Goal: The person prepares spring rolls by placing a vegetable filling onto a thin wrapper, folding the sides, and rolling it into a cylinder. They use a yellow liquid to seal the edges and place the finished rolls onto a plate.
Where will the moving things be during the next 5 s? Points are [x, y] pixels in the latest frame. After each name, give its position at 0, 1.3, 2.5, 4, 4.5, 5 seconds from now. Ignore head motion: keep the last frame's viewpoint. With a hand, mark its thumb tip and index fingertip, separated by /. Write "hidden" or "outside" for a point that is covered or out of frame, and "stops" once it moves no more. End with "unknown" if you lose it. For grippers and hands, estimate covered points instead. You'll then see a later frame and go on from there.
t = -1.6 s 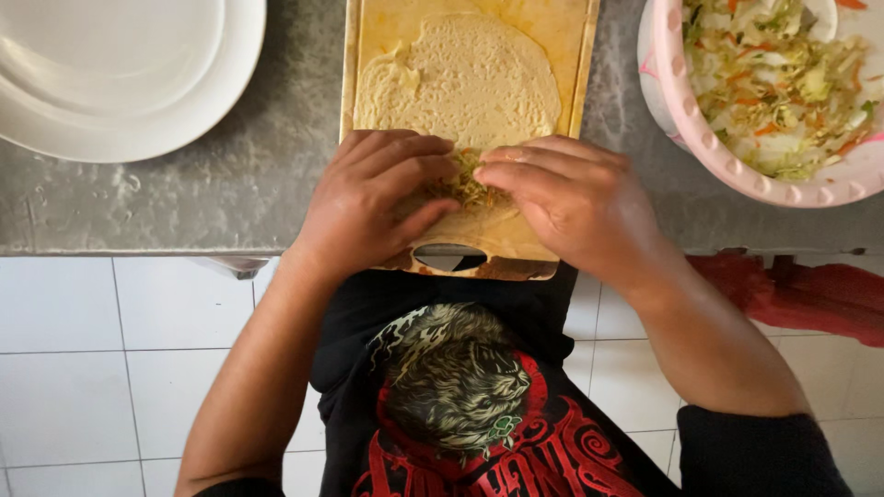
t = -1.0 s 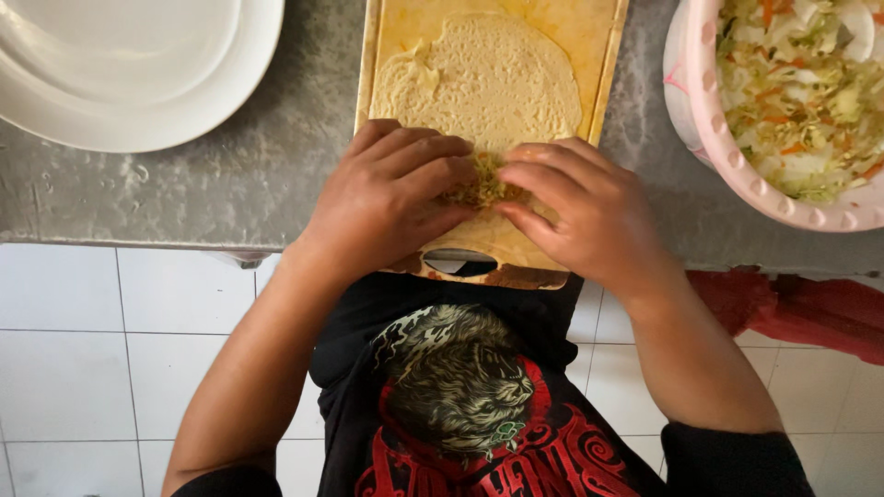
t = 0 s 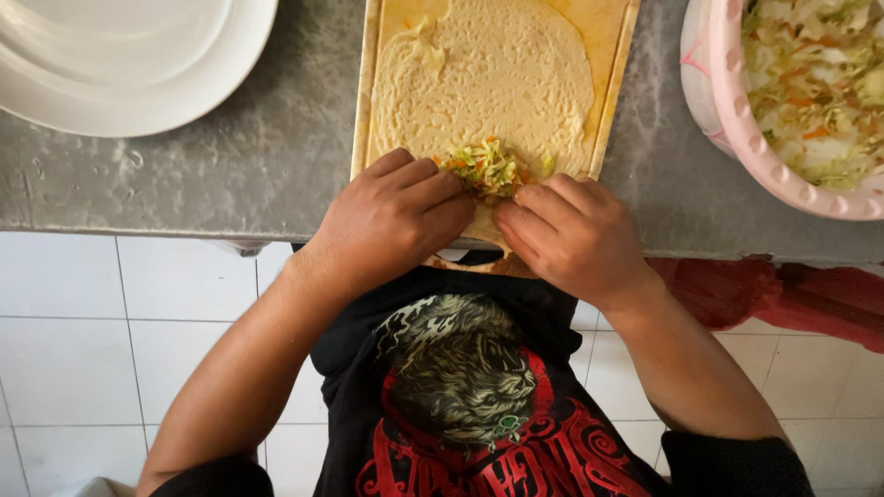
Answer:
thin pale yellow spring roll wrapper: [482, 105] [487, 106] [499, 103] stops
left hand: [451, 228]/[460, 213] [469, 226]/[469, 206] [485, 120]/[477, 99] [490, 167]/[487, 107] [496, 157]/[483, 99] [494, 160]/[487, 101]
right hand: [505, 222]/[507, 215] [498, 219]/[508, 214] [530, 118]/[535, 111] [545, 90]/[553, 44] unknown

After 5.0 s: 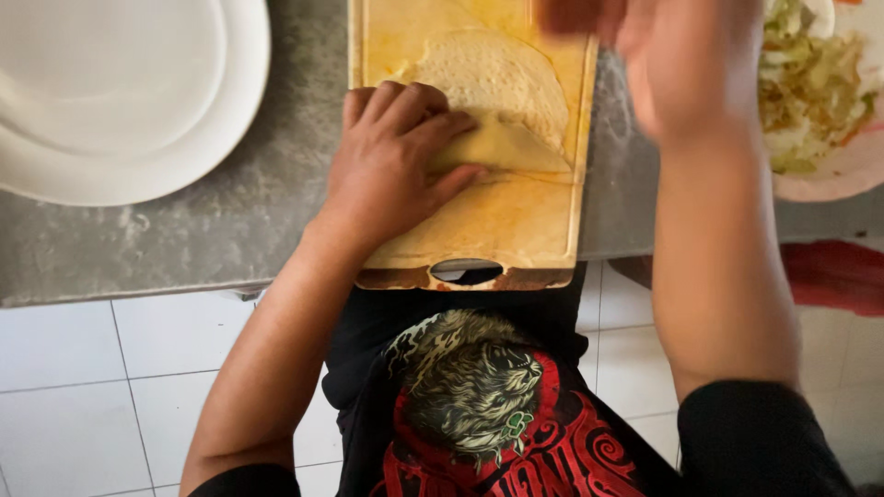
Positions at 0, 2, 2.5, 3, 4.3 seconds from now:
thin pale yellow spring roll wrapper: [483, 119] [424, 116] [466, 113] [466, 113] [478, 131]
left hand: [479, 173]/[467, 121] [394, 173]/[385, 147] [360, 167]/[368, 144] [363, 164]/[369, 145] [380, 152]/[369, 128]

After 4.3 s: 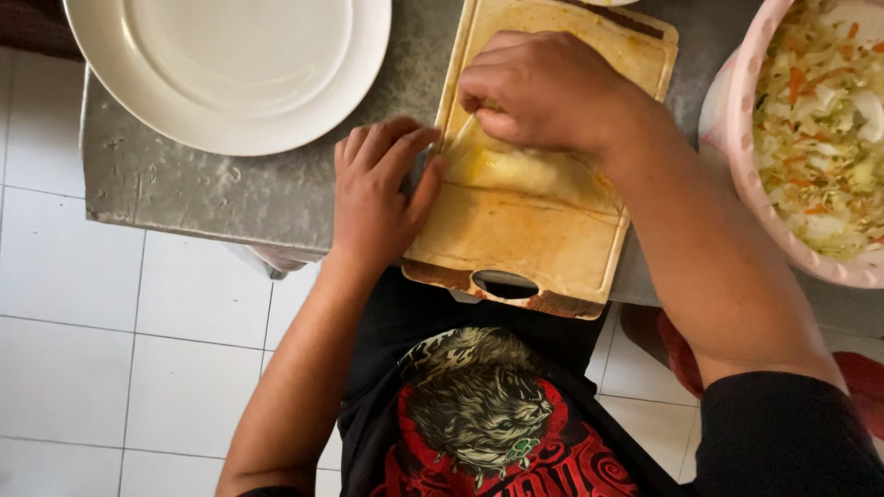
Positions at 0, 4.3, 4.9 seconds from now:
thin pale yellow spring roll wrapper: [528, 163] [553, 157] [544, 156]
left hand: [439, 166]/[435, 144] [504, 228]/[511, 198] [506, 223]/[512, 186]
right hand: [486, 115]/[482, 105] [596, 6]/outside [556, 126]/[552, 86]

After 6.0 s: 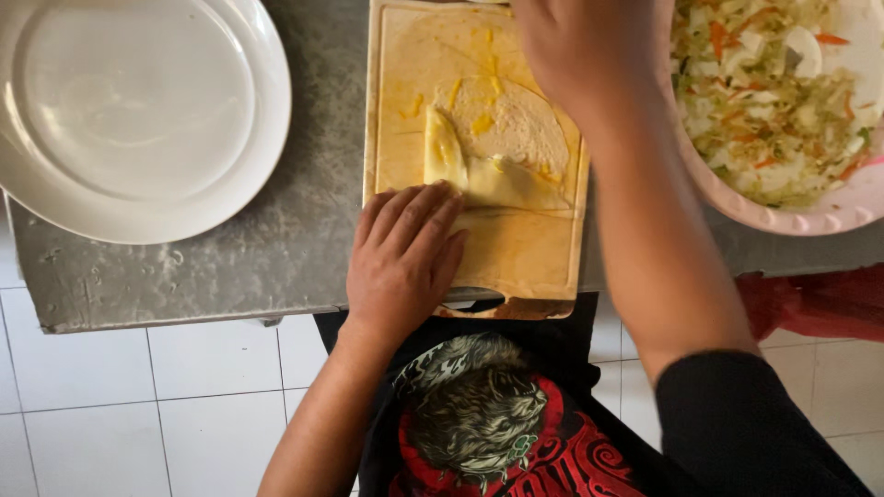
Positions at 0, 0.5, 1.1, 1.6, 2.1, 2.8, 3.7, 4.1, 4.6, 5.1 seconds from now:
thin pale yellow spring roll wrapper: [495, 157] [490, 155] [478, 161] [483, 157] [464, 154] [489, 156] [529, 183] [529, 183] [525, 180] [516, 178]
left hand: [460, 231]/[456, 195] [458, 230]/[454, 195] [459, 232]/[454, 197] [463, 234]/[458, 198] [462, 230]/[457, 195] [459, 234]/[455, 199] [526, 136]/[553, 123] [537, 130]/[544, 136] [552, 141]/[559, 142] [559, 147]/[561, 139]
right hand: [532, 5]/[544, 17] [507, 96]/[511, 82] [488, 151]/[485, 102] [512, 166]/[513, 115] [465, 145]/[469, 96] [528, 198]/[527, 151] [581, 236]/[591, 204] [585, 238]/[593, 211] [577, 203]/[595, 176] [562, 204]/[575, 202]

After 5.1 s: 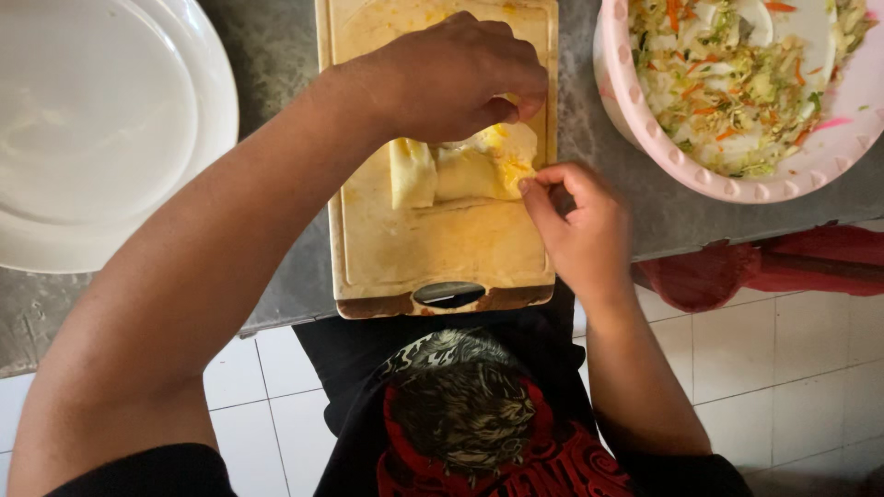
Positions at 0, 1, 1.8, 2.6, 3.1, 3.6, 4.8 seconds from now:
thin pale yellow spring roll wrapper: [463, 159] [442, 152] [430, 124] [416, 112] [417, 115] [419, 118] [433, 113]
left hand: [512, 125]/[514, 117] [443, 119]/[448, 114] [446, 229]/[472, 188] [462, 228]/[472, 177] [458, 232]/[466, 184] [457, 232]/[465, 184] [431, 194]/[437, 153]
right hand: [522, 185]/[535, 182] [512, 171]/[514, 154] [482, 147]/[472, 126] unknown

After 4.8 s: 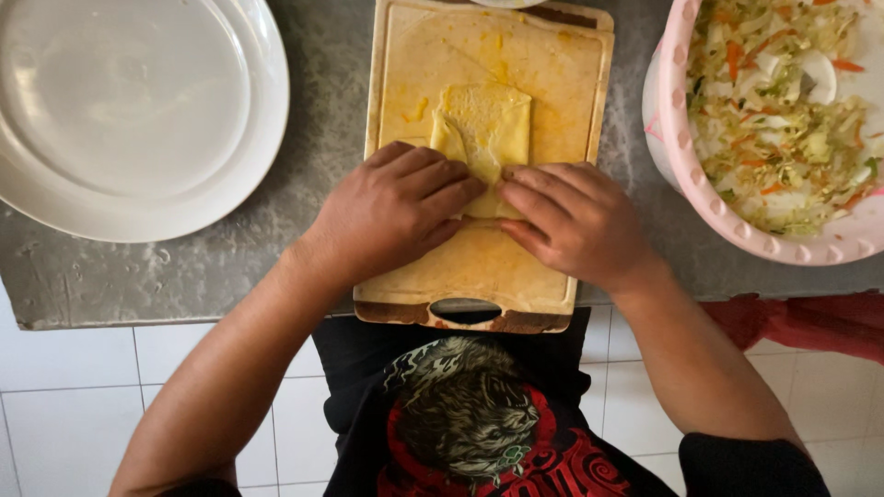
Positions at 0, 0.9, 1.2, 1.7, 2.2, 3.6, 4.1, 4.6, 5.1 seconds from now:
thin pale yellow spring roll wrapper: [482, 152] [484, 150] [484, 152] [486, 140] [482, 125] stops
left hand: [464, 222]/[476, 183] [450, 212]/[456, 173] [455, 202]/[458, 173] [459, 150]/[460, 128] [460, 119]/[461, 100] [461, 107]/[460, 91] [456, 103]/[448, 80] [447, 164]/[449, 138] [448, 174]/[453, 121]
right hand: [495, 224]/[503, 185] [502, 198]/[506, 166] [503, 223]/[505, 174] [515, 156]/[508, 107] [519, 122]/[517, 116] [520, 111]/[521, 110] [532, 93]/[542, 83] [491, 187]/[510, 144] [492, 178]/[508, 128]

